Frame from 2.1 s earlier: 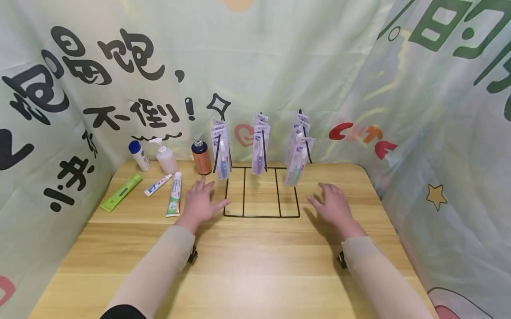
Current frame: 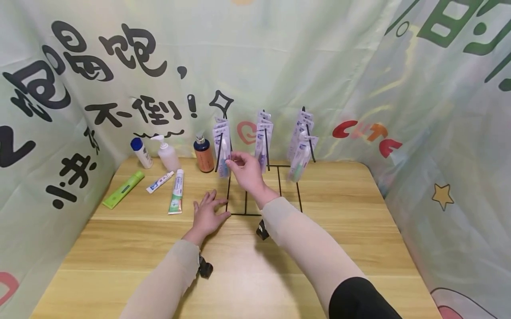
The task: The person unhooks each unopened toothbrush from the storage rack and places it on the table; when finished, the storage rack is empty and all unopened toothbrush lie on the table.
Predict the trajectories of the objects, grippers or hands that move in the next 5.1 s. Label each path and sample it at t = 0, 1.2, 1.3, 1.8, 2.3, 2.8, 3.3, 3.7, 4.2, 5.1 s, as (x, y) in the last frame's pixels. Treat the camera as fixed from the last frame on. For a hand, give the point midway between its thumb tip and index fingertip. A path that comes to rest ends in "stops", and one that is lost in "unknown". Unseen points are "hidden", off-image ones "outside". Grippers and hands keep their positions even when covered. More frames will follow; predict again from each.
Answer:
packaged blue toothbrush: (224, 155) (228, 158) (229, 159) (244, 172) (292, 207) (323, 192) (310, 188) stops
right hand: (231, 158) (237, 161) (239, 160) (254, 176) (304, 211) (334, 187) (319, 181) (317, 181) (312, 189) (236, 158)

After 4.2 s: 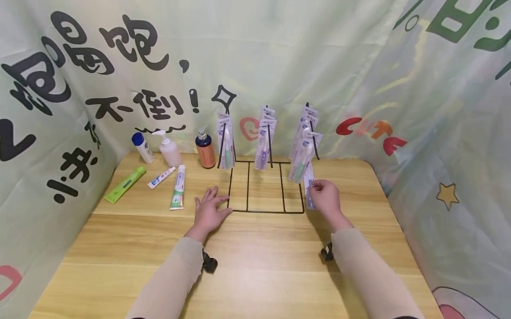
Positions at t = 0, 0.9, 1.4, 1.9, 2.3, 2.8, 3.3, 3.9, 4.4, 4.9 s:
packaged green toothbrush: (227, 145) (227, 145) (226, 147) (221, 148) (225, 148) (231, 150) (259, 189) (346, 194) (333, 182) (328, 184)
right hand: (315, 187) (238, 155) (235, 151) (231, 149) (232, 149) (238, 150) (270, 193) (356, 189) (342, 176) (337, 178)

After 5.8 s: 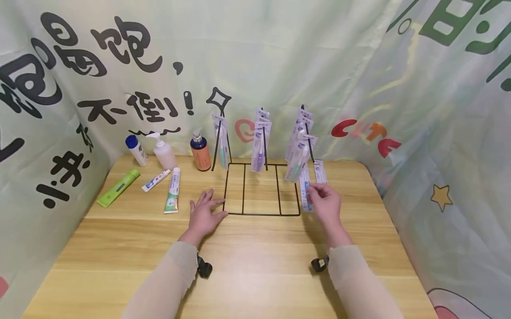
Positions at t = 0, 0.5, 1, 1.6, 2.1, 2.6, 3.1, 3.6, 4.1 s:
packaged green toothbrush: (221, 143) (221, 143) (221, 143) (222, 142) (223, 146) (233, 154) (279, 198) (351, 187) (348, 186)
right hand: (312, 188) (248, 178) (231, 148) (229, 144) (230, 151) (241, 159) (287, 203) (362, 188) (359, 180)

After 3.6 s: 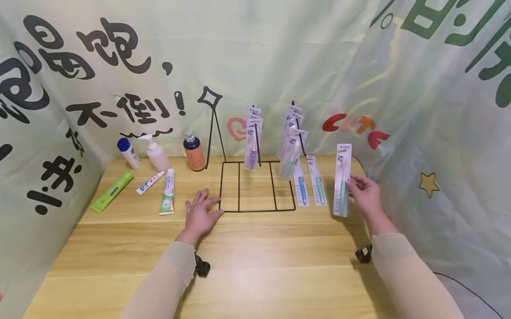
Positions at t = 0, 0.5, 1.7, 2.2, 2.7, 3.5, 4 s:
right hand: (354, 180) (350, 173) (307, 177) (266, 162) (257, 151) (257, 151) (266, 153)

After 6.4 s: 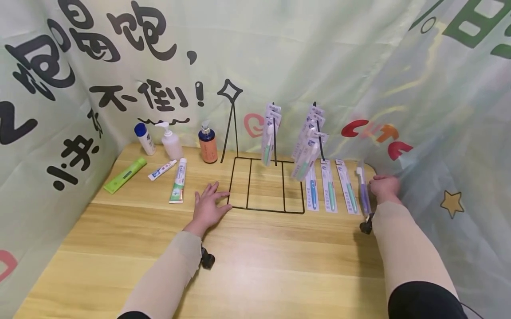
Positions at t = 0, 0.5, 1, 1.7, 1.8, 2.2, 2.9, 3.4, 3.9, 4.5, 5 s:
packaged green toothbrush: (269, 141) (269, 141) (269, 141) (269, 141) (269, 141) (269, 141) (267, 141) (273, 150) (288, 182) (307, 262) (306, 267)
right hand: (378, 182) (367, 186) (381, 188) (298, 184) (286, 179) (280, 144) (275, 147) (283, 156) (298, 188) (317, 258) (317, 260)

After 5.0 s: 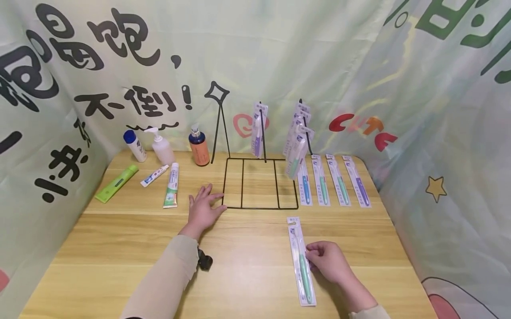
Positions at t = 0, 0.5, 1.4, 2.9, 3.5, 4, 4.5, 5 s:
packaged purple toothbrush: (259, 131) (259, 131) (259, 131) (261, 138) (273, 164) (314, 227) (330, 256) (328, 256)
right hand: (312, 253) (307, 238) (268, 136) (268, 145) (279, 172) (322, 229) (340, 249) (339, 251)

